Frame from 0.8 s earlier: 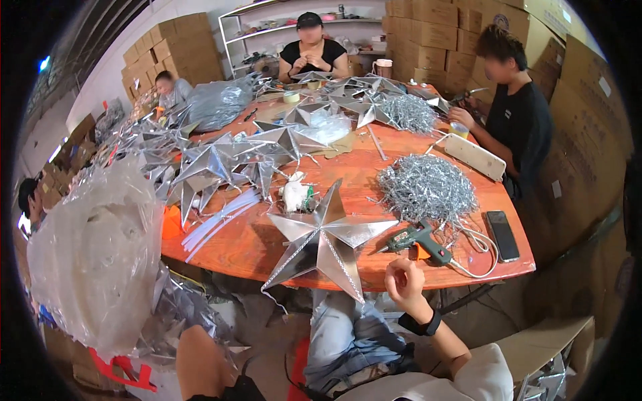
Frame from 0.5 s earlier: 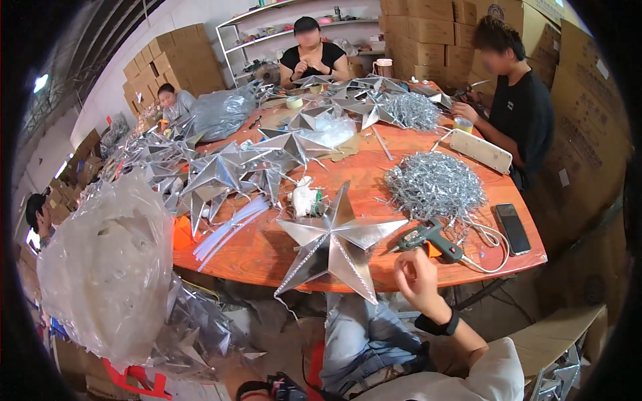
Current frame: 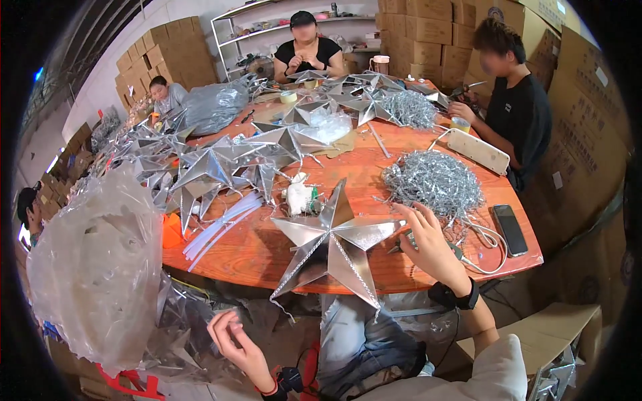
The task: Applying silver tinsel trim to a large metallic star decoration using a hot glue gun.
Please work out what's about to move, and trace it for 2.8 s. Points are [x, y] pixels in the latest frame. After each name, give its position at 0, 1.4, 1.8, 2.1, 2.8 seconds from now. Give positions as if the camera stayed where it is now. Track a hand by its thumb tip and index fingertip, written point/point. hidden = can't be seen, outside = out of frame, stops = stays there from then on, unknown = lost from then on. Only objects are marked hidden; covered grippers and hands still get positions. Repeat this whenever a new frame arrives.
dark green hot glue gun: [413, 242] [423, 234] [431, 237] [427, 232] [447, 201]
left hand: [235, 323]/[236, 316] [223, 288]/[222, 278] [218, 259]/[220, 252] [222, 263]/[226, 257] [227, 264]/[231, 258]
right hand: [406, 238]/[400, 205] [432, 251]/[444, 239] [437, 258]/[453, 239] [435, 254]/[443, 233] [453, 237]/[456, 211]

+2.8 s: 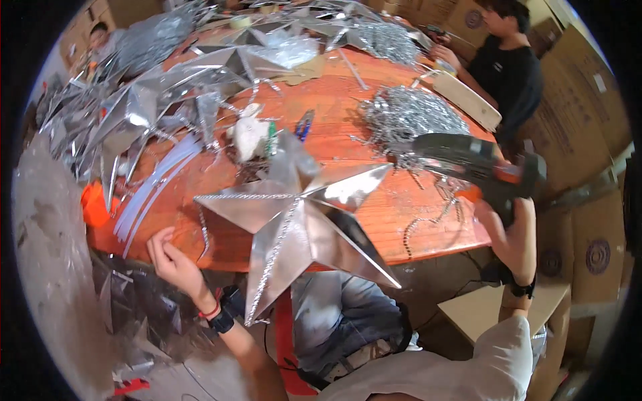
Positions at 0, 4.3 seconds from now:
dark green hot glue gun: [478, 164] [428, 194]
left hand: [165, 242]/[169, 231] [99, 322]/[94, 301]
right hand: [472, 209]/[481, 176] [428, 231]/[430, 200]

